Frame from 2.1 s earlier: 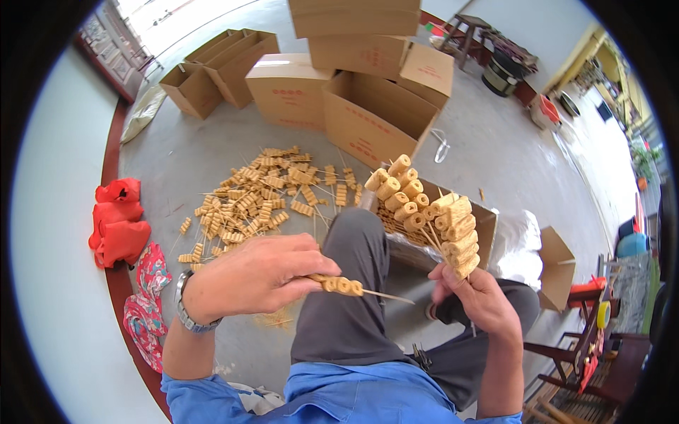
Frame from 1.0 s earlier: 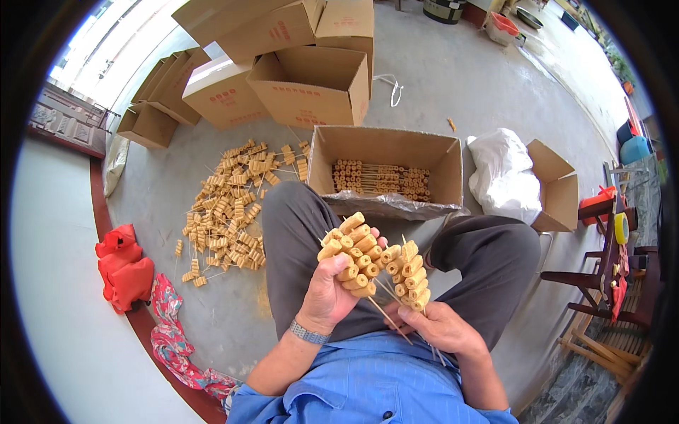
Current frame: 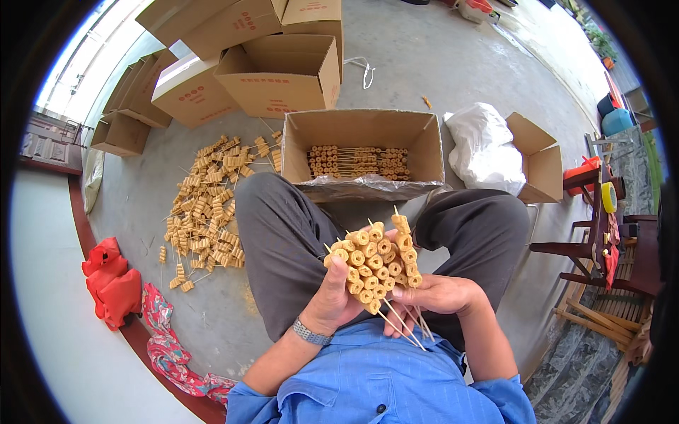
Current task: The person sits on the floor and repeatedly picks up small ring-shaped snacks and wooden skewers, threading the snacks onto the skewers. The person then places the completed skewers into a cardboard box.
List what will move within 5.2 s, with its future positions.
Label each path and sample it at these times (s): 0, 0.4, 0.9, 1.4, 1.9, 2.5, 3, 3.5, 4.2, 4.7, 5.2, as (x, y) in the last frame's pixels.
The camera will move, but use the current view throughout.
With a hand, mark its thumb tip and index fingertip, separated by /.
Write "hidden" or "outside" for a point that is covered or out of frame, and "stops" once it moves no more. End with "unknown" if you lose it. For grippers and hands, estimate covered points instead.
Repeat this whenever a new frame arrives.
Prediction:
bunch of snack skewers: (372, 263) (371, 265) (369, 257) (360, 247) (361, 239) (392, 139) (395, 165) (395, 168) (391, 156) hidden hidden
left hand: (328, 258)/(388, 232) (321, 263)/(392, 228) (330, 253)/(384, 221) (340, 239)/(378, 219) (355, 250)/(375, 225) (389, 158)/(387, 116) (389, 174)/(397, 144) (395, 176)/(398, 146) (381, 165)/(383, 156) (237, 224)/(239, 227) (274, 273)/(271, 277)
right hand: (393, 290)/(382, 318) (384, 298)/(372, 330) (386, 289)/(414, 210) (350, 290)/(376, 223) (361, 275)/(380, 219) (374, 266)/(380, 240) (392, 265)/(392, 253) (390, 263)/(393, 259) (377, 279)/(380, 265) (384, 285)/(387, 273) (398, 289)/(404, 285)

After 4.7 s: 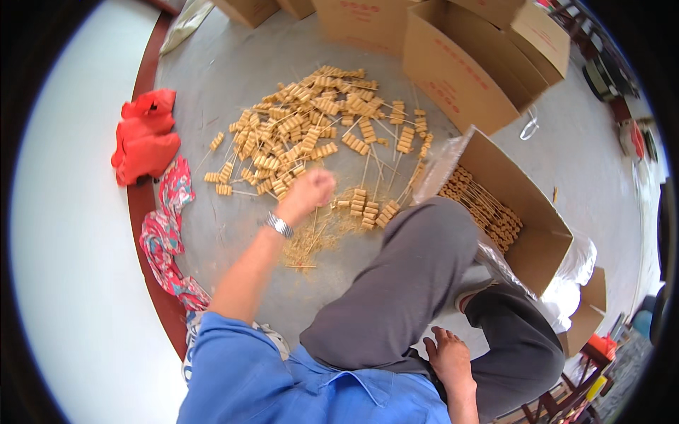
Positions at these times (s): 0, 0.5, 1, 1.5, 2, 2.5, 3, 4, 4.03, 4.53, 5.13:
bunch of snack skewers: hidden (323, 198) (385, 184) (396, 199) (357, 208) (333, 157) (336, 162) (362, 144) (363, 145) (343, 162) (374, 213)
left hand: (334, 183)/(333, 185) (323, 234)/(316, 234) (349, 202)/(356, 194) (364, 186)/(380, 180) (331, 191)/(332, 189) (327, 187)/(323, 189) (332, 185)/(323, 185) (378, 164)/(369, 171) (378, 166)/(368, 170) (358, 186)/(358, 199) (354, 212)/(353, 209)

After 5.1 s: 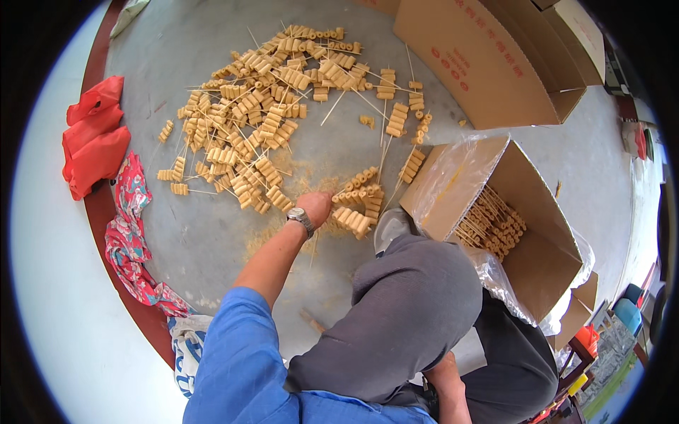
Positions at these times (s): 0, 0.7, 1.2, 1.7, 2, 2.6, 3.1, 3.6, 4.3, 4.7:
bunch of snack skewers: (354, 204) (242, 173) (443, 388) (457, 405) outside outside outside outside (452, 417) (443, 416)
left hand: (330, 204)/(329, 199) (268, 218)/(271, 234) outside outside outside/(393, 408) outside/(472, 396) outside/(485, 403) outside/(477, 390) (401, 418)/(465, 372) outside/(465, 375)
right hand: (420, 350)/(422, 348) (418, 339)/(421, 329) outside/(397, 404) outside outside outside (435, 422)/(419, 414) outside/(432, 408) (453, 421)/(435, 415) (448, 421)/(424, 412)

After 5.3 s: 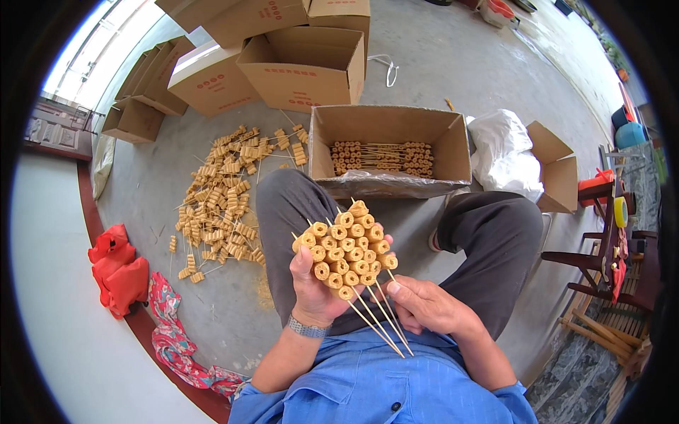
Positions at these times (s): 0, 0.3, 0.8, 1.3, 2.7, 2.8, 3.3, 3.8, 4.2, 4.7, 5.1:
bunch of snack skewers: (346, 250) (343, 240) (355, 233) (371, 190) (384, 185) (385, 186) (375, 168) stops
bunch of snack skewers: hidden hidden hidden hidden hidden hidden hidden (304, 154) (304, 154) (315, 150) (310, 174)
left hand: (300, 248)/(364, 214) (309, 245)/(352, 207) (347, 256)/(360, 216) (375, 189)/(366, 171) (381, 198)/(381, 173) (381, 198)/(381, 176) (335, 132)/(331, 125) (304, 192)/(299, 198) (319, 187)/(313, 189) (330, 179)/(328, 184) (332, 204)/(327, 207)
right hand: (394, 283)/(380, 303) (384, 288)/(401, 231) (358, 275)/(383, 210) (389, 238)/(407, 197) (389, 256)/(388, 236) (388, 256)/(388, 237) (384, 278)/(389, 261) (397, 280)/(401, 266) (390, 280)/(396, 268) (392, 276)/(397, 266) (405, 280)/(404, 270)

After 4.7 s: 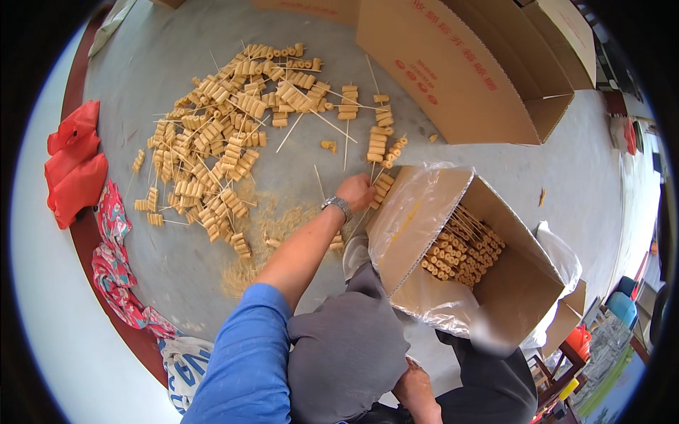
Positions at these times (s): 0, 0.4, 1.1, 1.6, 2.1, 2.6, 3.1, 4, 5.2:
bunch of snack skewers: (378, 146) (354, 180) (349, 186) (333, 202) (200, 205) outside (567, 320) (554, 407) outside
single snack skewer: (383, 112) (383, 112) (383, 112) (383, 112) (383, 112) (383, 112) (386, 114) (233, 109) outside
left hand: (371, 188)/(364, 189) (357, 222)/(348, 220) (324, 220)/(329, 209) (302, 204)/(303, 199) (246, 271)/(255, 282) outside (374, 122)/(389, 104) (218, 15)/(284, 25) outside
right hand: (385, 369)/(394, 355) (393, 372)/(397, 358) (395, 370)/(396, 358) (395, 365)/(401, 354) (430, 380)/(432, 355) (472, 397)/(429, 392) (518, 359)/(493, 368) (473, 383)/(453, 383) outside

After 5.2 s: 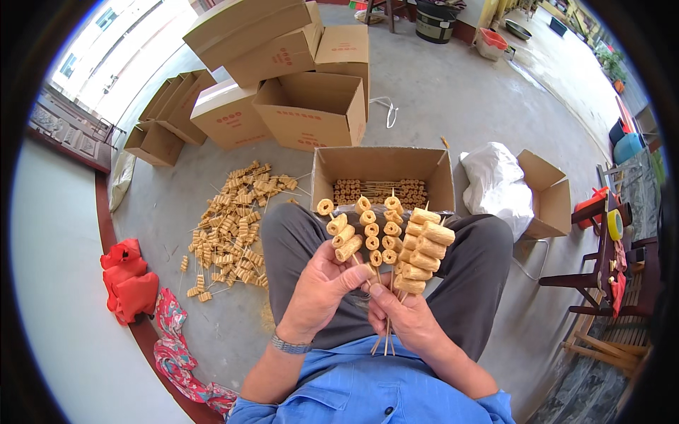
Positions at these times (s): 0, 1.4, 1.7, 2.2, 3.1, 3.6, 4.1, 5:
bunch of snack skewers: (405, 244) (379, 265) (367, 274) (366, 276) (349, 262) (351, 254) (344, 233) (368, 210)
single snack skewer: (342, 231) (327, 273) (334, 279) (337, 277) (321, 261) hidden hidden hidden
left hand: (363, 270)/(356, 238) (310, 260)/(334, 242) (323, 272)/(348, 240) (326, 270)/(376, 243) (324, 267)/(372, 230) (349, 267)/(363, 224) (340, 247)/(355, 224) (350, 202)/(373, 199)
right hand: (376, 287)/(367, 293) (366, 305)/(348, 314) (364, 318)/(342, 329) (358, 328)/(339, 349) (362, 325)/(346, 301) (338, 298)/(384, 224) (349, 270)/(380, 223) (367, 251)/(391, 211)

